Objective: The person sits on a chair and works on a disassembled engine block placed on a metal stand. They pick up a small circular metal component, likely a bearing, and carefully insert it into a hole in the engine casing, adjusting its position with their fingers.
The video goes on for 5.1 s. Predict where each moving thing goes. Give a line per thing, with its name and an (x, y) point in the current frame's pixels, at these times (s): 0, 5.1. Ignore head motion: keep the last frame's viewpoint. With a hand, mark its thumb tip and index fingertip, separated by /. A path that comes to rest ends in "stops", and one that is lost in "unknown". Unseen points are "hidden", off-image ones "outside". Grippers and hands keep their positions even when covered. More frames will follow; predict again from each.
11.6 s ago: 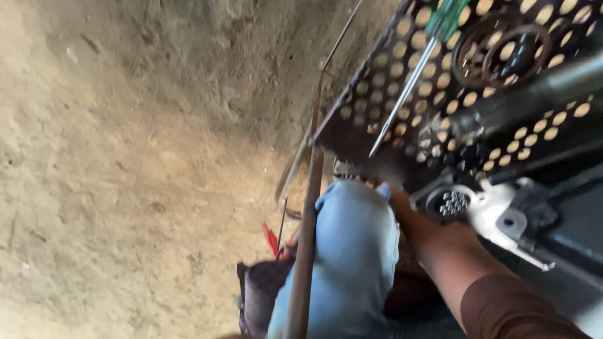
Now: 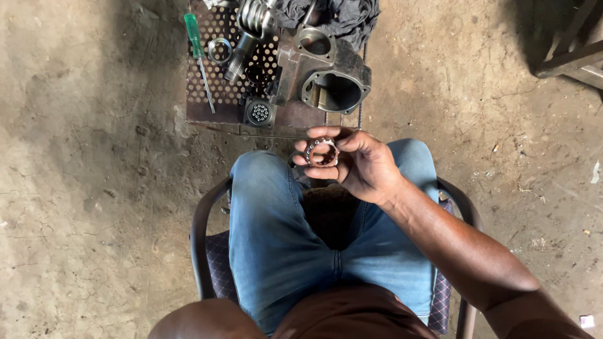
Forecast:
copper-colored ball bearing cage ring: (322, 153) (361, 119)
right hand: (343, 142)/(312, 132) (386, 110)/(369, 107)

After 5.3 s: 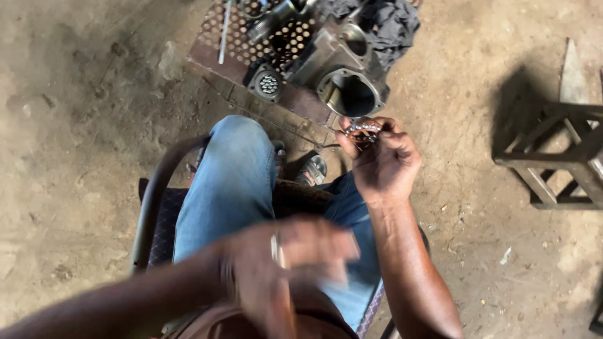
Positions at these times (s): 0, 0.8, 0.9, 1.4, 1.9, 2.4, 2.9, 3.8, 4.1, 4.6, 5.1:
copper-colored ball bearing cage ring: (363, 132) (357, 99) (358, 99) (364, 99) (354, 99) (352, 101) (351, 98) (290, 18) (292, 16) (296, 21) (328, 52)
right hand: (391, 135)/(378, 126) (374, 113)/(368, 98) (375, 113)/(368, 98) (384, 113)/(377, 102) (377, 106)/(363, 103) (373, 109)/(362, 102) (375, 106)/(363, 101) (276, 110)/(276, 104) (277, 108)/(282, 98) (274, 105)/(279, 96) (337, 115)/(336, 106)

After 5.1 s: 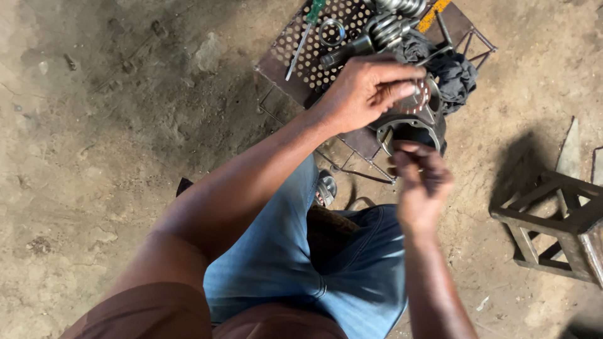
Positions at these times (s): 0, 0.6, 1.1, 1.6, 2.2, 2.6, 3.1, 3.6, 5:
copper-colored ball bearing cage ring: (414, 96) (416, 142) (417, 143) (417, 143) (414, 144) (411, 145) (413, 137) stops
left hand: (413, 88)/(425, 76) (422, 139)/(435, 125) (423, 141)/(436, 127) (422, 141)/(437, 128) (421, 142)/(436, 130) (419, 141)/(431, 131) (421, 129)/(427, 122) (422, 129)/(434, 119) (422, 131)/(436, 118)
right hand: (403, 155)/(404, 146) (437, 157)/(433, 146) (432, 158)/(428, 146) (431, 160)/(426, 145) (430, 158)/(424, 145) (427, 158)/(419, 141) (429, 157)/(426, 148) stops

